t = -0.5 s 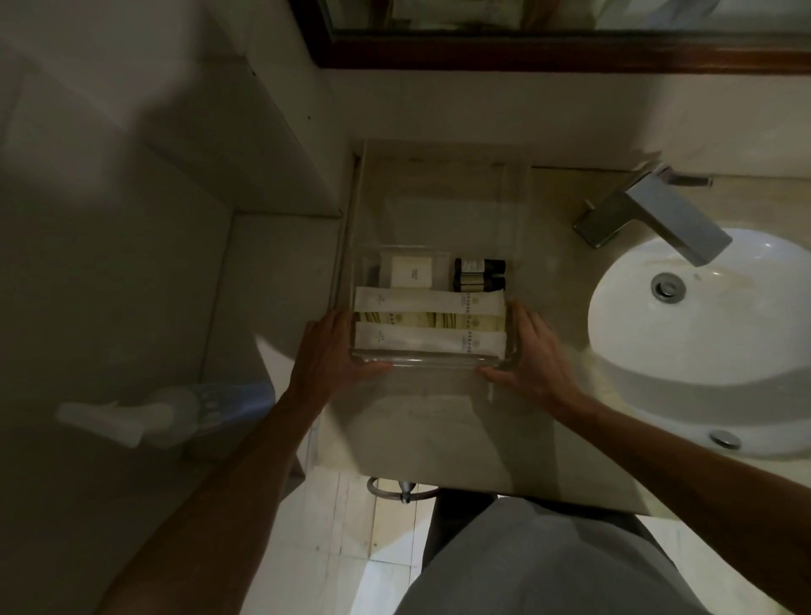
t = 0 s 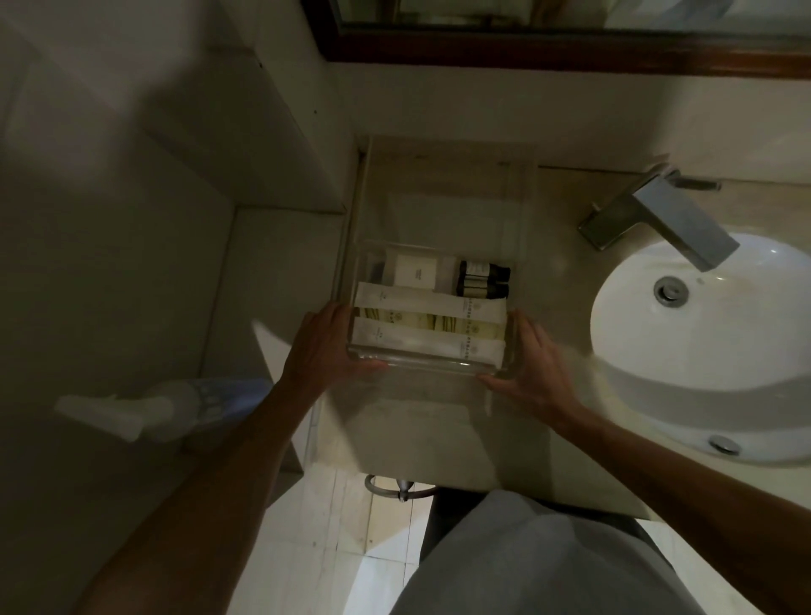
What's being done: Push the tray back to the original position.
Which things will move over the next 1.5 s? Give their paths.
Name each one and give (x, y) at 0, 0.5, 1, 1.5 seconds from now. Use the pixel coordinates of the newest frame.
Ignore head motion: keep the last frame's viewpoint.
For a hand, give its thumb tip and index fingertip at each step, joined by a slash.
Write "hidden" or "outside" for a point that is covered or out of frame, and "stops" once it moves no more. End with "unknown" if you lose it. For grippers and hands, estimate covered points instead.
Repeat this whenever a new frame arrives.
clear acrylic toiletry tray: (431, 311) (431, 301) (436, 270) (440, 241)
left hand: (390, 364)/(356, 313) (391, 356)/(357, 308) (394, 325)/(350, 254) (396, 291)/(374, 251)
right hand: (476, 376)/(507, 311) (482, 364)/(510, 299) (478, 335)/(523, 253) (490, 304)/(495, 269)

